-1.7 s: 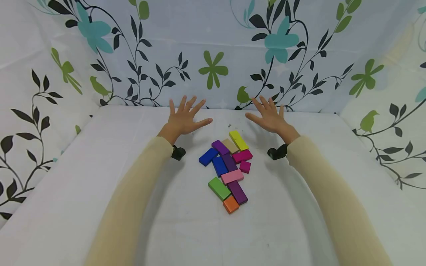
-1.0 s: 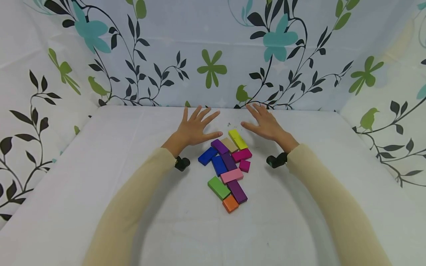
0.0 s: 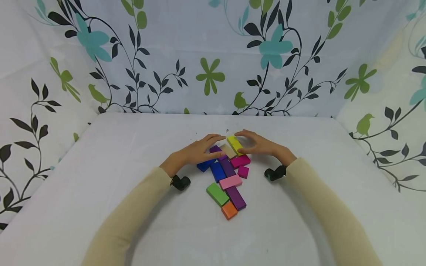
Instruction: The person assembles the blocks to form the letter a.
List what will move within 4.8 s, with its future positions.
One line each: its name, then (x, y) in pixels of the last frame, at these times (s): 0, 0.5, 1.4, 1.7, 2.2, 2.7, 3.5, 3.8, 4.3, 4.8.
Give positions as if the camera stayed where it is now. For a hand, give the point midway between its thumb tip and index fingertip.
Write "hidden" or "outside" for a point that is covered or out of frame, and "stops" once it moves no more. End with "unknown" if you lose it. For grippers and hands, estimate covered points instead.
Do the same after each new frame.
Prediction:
yellow rectangular block: (235, 145) (235, 145) (237, 145) (238, 144) (242, 143) hidden hidden (255, 143) stops
left hand: (221, 146) (217, 155) (217, 156) unknown

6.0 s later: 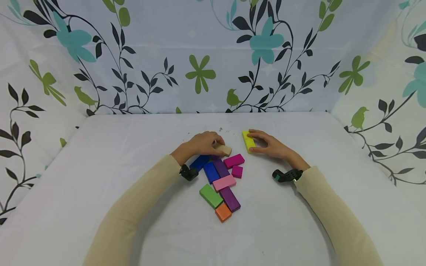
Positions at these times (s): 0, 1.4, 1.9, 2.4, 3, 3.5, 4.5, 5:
tan wooden block: (223, 149) (231, 133) (233, 130) stops
left hand: (221, 150) (228, 135) (230, 132) (231, 132) (227, 131) (228, 129) (226, 130) (221, 132)

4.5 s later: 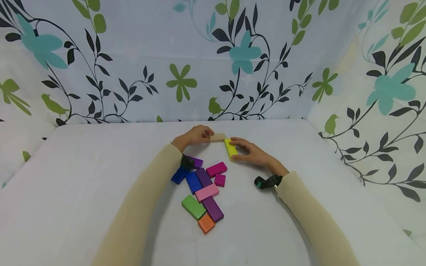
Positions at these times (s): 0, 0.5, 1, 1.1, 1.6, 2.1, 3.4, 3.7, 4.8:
bright purple rectangular block: (195, 162) (195, 162) (195, 162) (195, 162) (195, 162) (193, 161) (192, 158) (194, 154) (195, 145)
left hand: (209, 137) (204, 139) (198, 145) (196, 145) (193, 152) (190, 160) (191, 157) (192, 154) (193, 146)

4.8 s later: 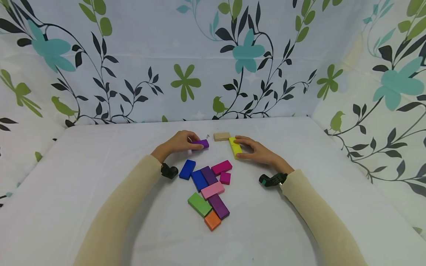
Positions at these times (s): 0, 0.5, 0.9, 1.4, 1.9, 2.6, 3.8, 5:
left hand: (198, 145) (199, 142) (198, 142) (195, 144) (198, 142) (200, 141) (194, 141) (208, 154)

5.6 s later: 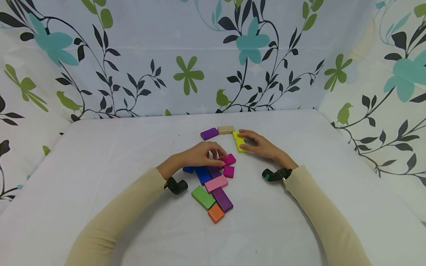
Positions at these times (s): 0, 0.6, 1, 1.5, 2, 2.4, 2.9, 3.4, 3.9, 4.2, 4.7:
small magenta square block: (229, 171) (229, 171) (229, 171) (232, 169) (235, 163) (237, 158) (240, 156) (242, 158) (242, 158) stops
left hand: (221, 160) (225, 169) (227, 171) (228, 169) (232, 163) (235, 158) (237, 155) (239, 158) (235, 157) stops

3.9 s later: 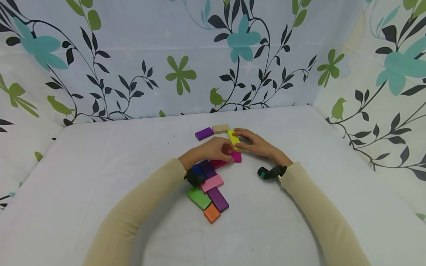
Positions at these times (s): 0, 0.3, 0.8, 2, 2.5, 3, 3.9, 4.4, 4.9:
long magenta rectangular block: (219, 163) (219, 163) (219, 163) (219, 163) (221, 160) (223, 156) stops
left hand: (230, 156) (231, 155) (231, 154) (225, 158) (219, 159) (222, 156) stops

